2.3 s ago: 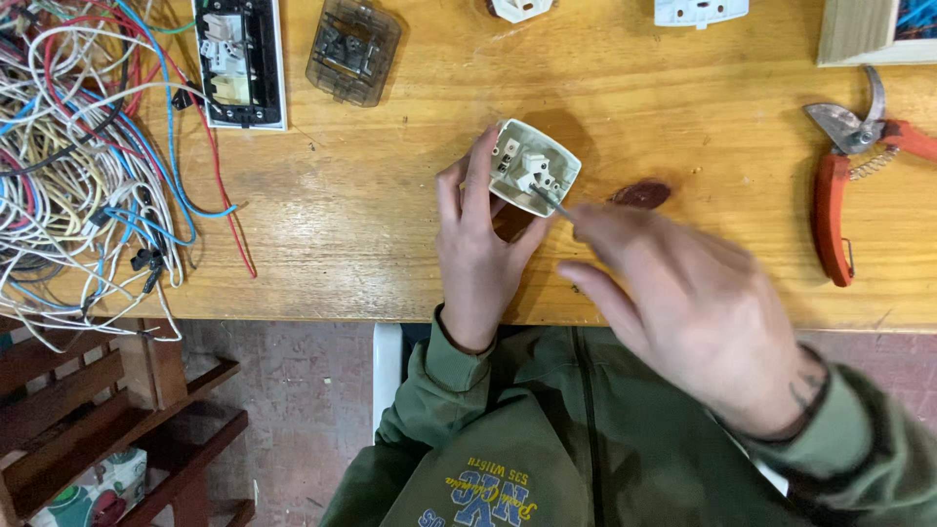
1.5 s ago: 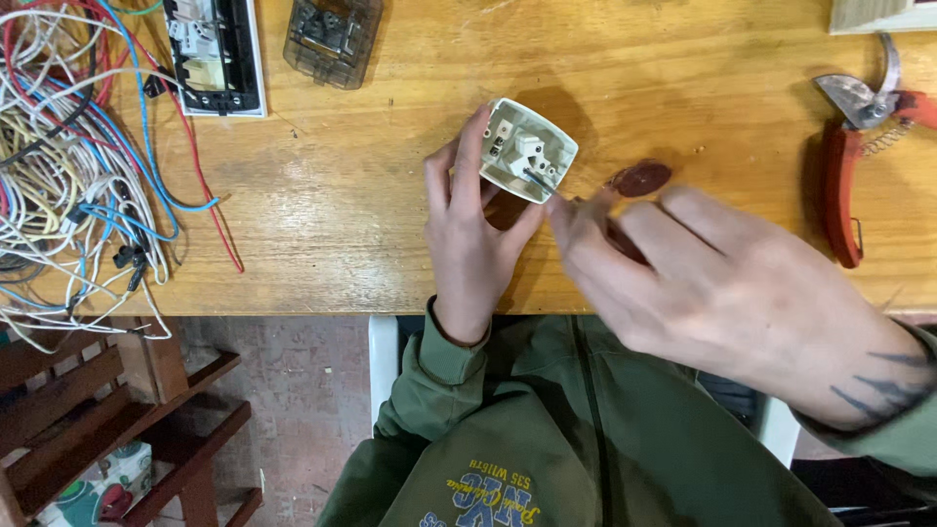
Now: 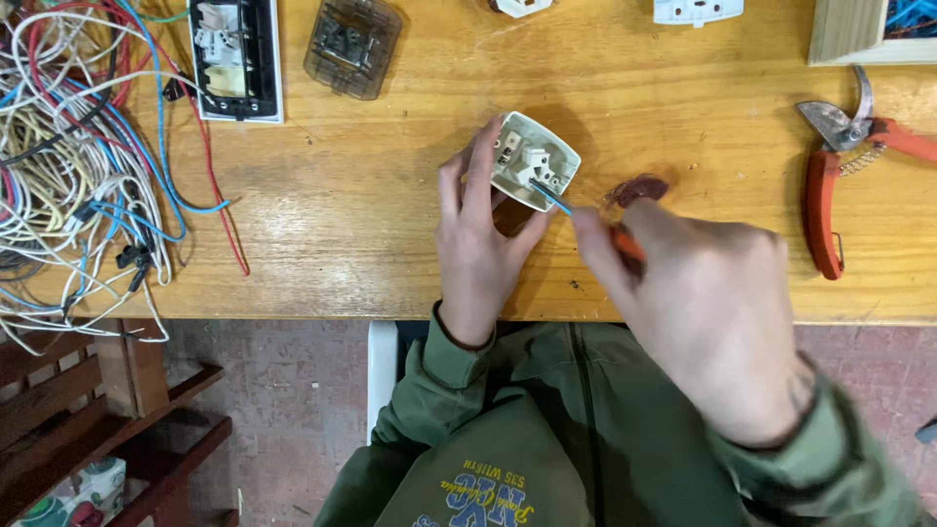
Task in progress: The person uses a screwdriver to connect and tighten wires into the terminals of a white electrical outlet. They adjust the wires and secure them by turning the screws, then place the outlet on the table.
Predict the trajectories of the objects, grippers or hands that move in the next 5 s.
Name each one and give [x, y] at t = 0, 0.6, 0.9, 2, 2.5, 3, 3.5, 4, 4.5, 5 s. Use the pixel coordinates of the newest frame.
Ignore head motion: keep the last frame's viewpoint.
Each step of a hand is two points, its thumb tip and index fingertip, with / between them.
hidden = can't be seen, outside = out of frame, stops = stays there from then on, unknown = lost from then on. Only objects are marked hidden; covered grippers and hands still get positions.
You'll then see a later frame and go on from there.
white outlet housing: [534, 162] [536, 166] [536, 167] [533, 168] [541, 167] [539, 168] [516, 154] [539, 152] stops
orange-handled screwdriver: [616, 236] [598, 225] [615, 237] [630, 203] [583, 243] [554, 257] [541, 296] [655, 294] [648, 320] [644, 331]
short blue wire: [553, 198] [553, 198] [553, 198] [553, 198] [556, 205] [548, 206] [529, 248] [606, 236] [602, 266] [602, 272]
left hand: [554, 201]/[495, 126] [555, 211]/[497, 130] [550, 211]/[498, 132] [558, 202]/[496, 133] [563, 213]/[505, 128] [562, 208]/[494, 130] [551, 197]/[469, 123] [585, 204]/[493, 122] [595, 262]/[585, 242] [578, 255]/[570, 248]
right hand: [580, 216]/[638, 262] [572, 255]/[599, 207] [592, 219]/[643, 267] [630, 221]/[653, 205] [573, 229]/[582, 237] [553, 235]/[566, 245] [534, 285]/[550, 283] [631, 254]/[623, 267] [620, 275]/[616, 281] [615, 280]/[619, 282]

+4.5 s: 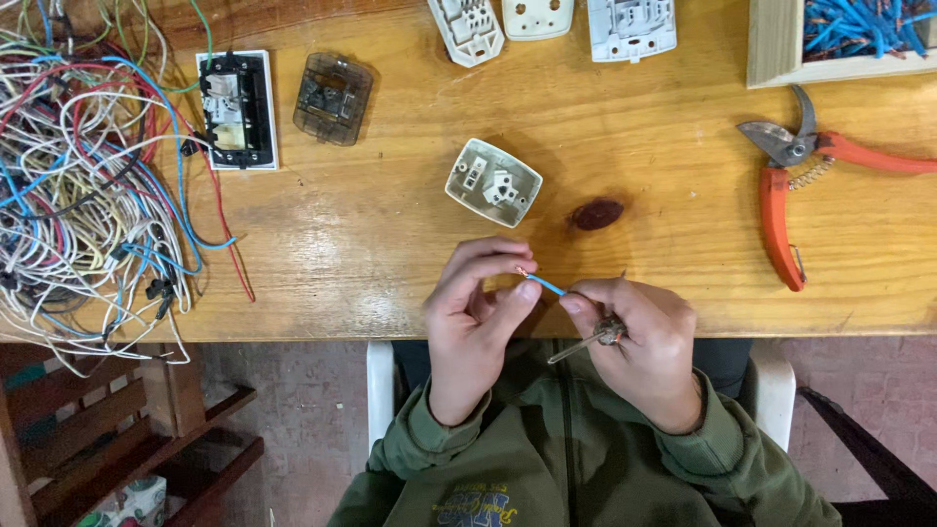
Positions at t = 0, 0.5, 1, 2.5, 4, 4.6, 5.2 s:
orange-handled screwdriver: [602, 335] [595, 346] [683, 302] [573, 253] [561, 262] [556, 275] [540, 254]
short blue wire: [548, 285] [546, 291] [618, 264] hidden hidden hidden hidden
left hand: [538, 282]/[532, 264] [524, 277]/[519, 270] [590, 257]/[591, 253] [519, 229]/[448, 167] [522, 228]/[460, 175] [519, 234]/[456, 177] [520, 229]/[451, 173]
right hand: [574, 293]/[572, 299] [566, 298]/[571, 300] [653, 280]/[655, 277] [568, 257]/[591, 246] [552, 272]/[575, 248] [552, 292]/[571, 271] [595, 278]/[556, 245]

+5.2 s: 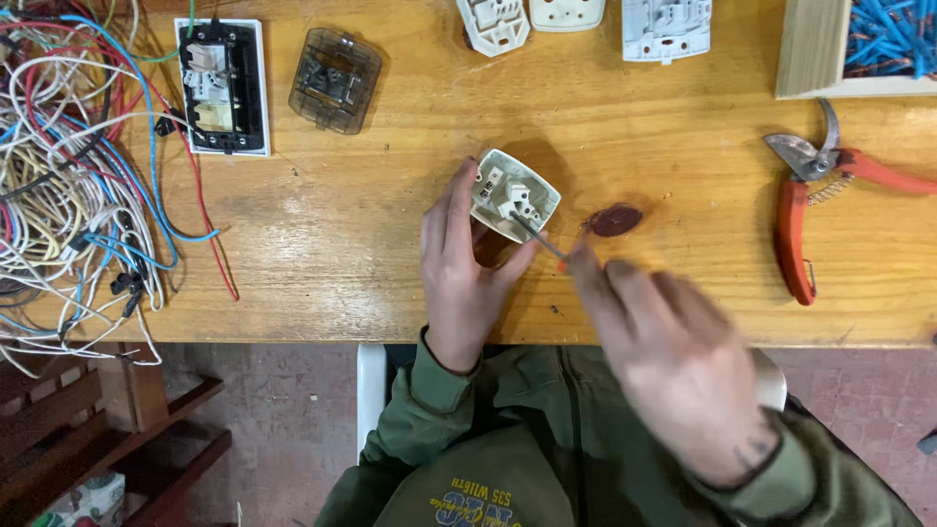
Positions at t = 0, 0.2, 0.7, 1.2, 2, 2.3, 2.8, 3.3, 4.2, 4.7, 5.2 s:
white outlet housing: [515, 196] [515, 198] [492, 236] [502, 218] [506, 205] [506, 203] [502, 204] [501, 205] [499, 214] [504, 225] [501, 240]
orange-handled screwdriver: [565, 261] [624, 247] [679, 188] [659, 220] [570, 284] [571, 259] [573, 252] [538, 265] [564, 280] [553, 269] [572, 302]
left hand: [540, 232]/[470, 169] [544, 234]/[468, 169] [513, 287]/[470, 201] [522, 259]/[470, 183] [526, 250]/[475, 175] [528, 246]/[467, 172] [526, 249]/[465, 172] [525, 251]/[468, 174] [523, 246]/[465, 180] [521, 255]/[479, 184] [524, 252]/[493, 223]
right hand: [622, 288]/[586, 253] [625, 246]/[641, 235] [667, 201]/[693, 188] [664, 247]/[676, 226] [562, 290]/[589, 283] [614, 281]/[567, 240] [547, 246]/[602, 273] [527, 275]/[554, 277] [553, 292]/[591, 306] [594, 286]/[559, 246] [579, 299]/[575, 348]

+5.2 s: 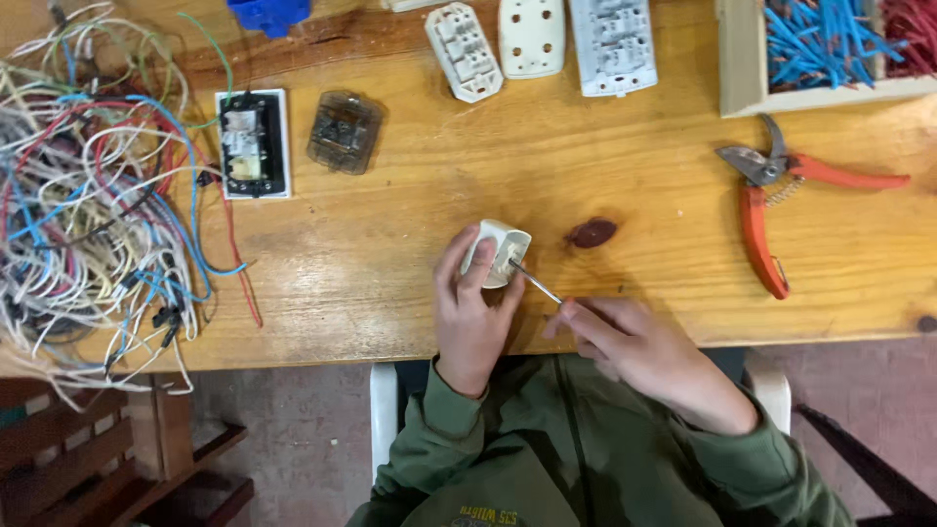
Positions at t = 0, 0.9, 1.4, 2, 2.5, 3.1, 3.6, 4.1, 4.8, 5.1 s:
orange-handled screwdriver: [564, 305] [589, 299] [556, 276] [538, 275] hidden hidden [531, 275] hidden hidden hidden
left hand: [520, 265]/[488, 238] [527, 260]/[494, 233] [535, 275]/[483, 218] [542, 284]/[481, 216] [525, 284]/[474, 215] [533, 287]/[480, 214] [540, 286]/[493, 217] [536, 302]/[494, 218] [524, 288]/[490, 211] [532, 298]/[489, 213]
right hand: [570, 301]/[569, 347] [580, 280]/[563, 313] [599, 293]/[580, 292] [549, 294]/[574, 283] [534, 302]/[552, 331] [575, 271]/[547, 282] [521, 280]/[605, 290] [568, 299]/[573, 317] [565, 285]/[533, 289] [576, 293]/[512, 279]

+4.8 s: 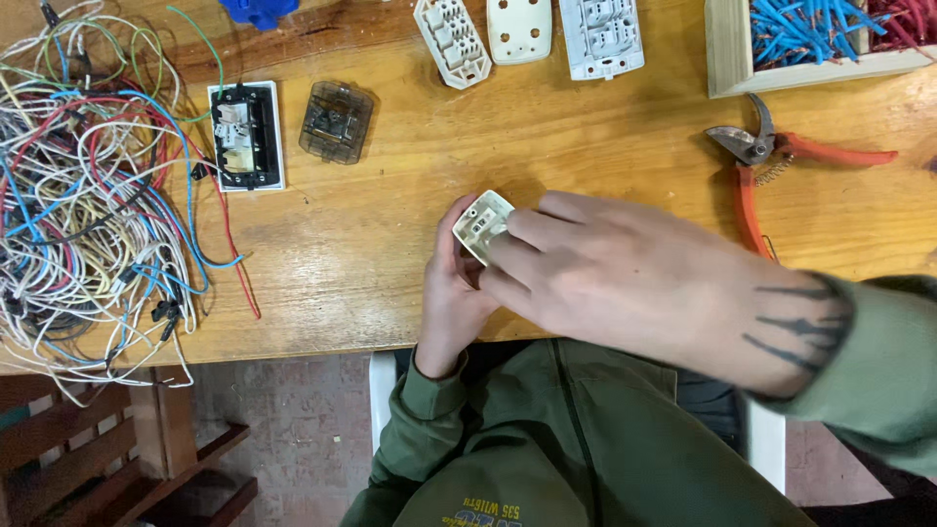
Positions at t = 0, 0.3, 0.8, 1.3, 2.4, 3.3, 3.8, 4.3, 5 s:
left hand: [514, 272]/[477, 195] [522, 280]/[477, 197] [511, 264]/[471, 196] [528, 276]/[476, 196] [517, 269]/[469, 195] [524, 271]/[460, 214] [509, 257]/[477, 208] [511, 267]/[491, 212] [503, 259]/[486, 213]
right hand: [551, 263]/[519, 267] [560, 268]/[496, 255] [539, 254]/[516, 267] [482, 279]/[557, 241] [539, 247]/[515, 260] [486, 267]/[556, 250] [544, 295]/[495, 300] [541, 277]/[513, 275] [504, 271]/[505, 298]

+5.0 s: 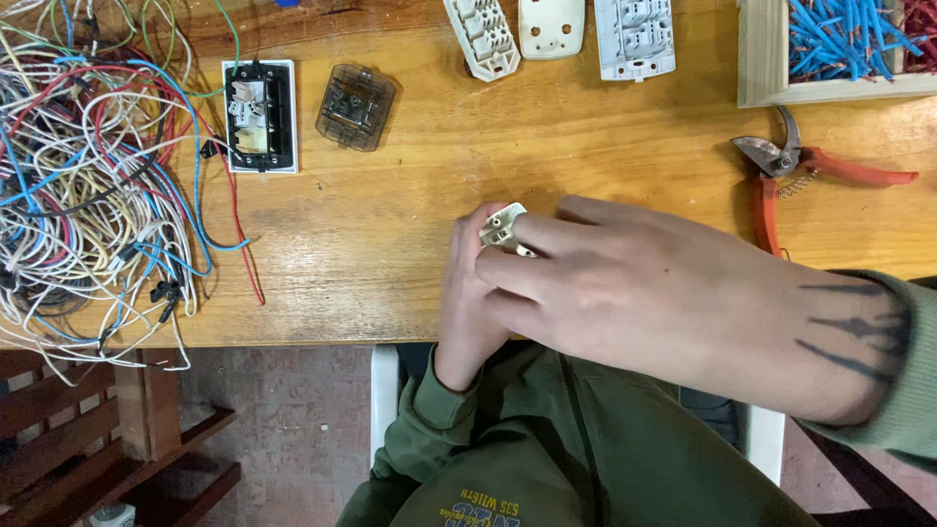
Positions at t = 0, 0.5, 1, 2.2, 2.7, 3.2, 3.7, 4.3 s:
white outlet housing: [505, 230] [499, 219] [505, 229] [538, 244] [537, 238] [474, 202] [406, 50] [411, 49]
orange-handled screwdriver: hidden hidden hidden [627, 187] [643, 201] [651, 174] stops
left hand: [524, 258]/[510, 210] [524, 256]/[505, 207] [531, 262]/[498, 207] [578, 274]/[520, 192] [577, 273]/[516, 190] [514, 245]/[455, 151] [436, 103]/[367, 50] [389, 102]/[352, 52]
right hand: [538, 270]/[536, 298] [555, 269]/[523, 285] [534, 282]/[523, 238] [594, 232]/[609, 217] [587, 219]/[594, 217] [501, 214]/[505, 190] [418, 78]/[433, 86] [441, 53]/[453, 66]

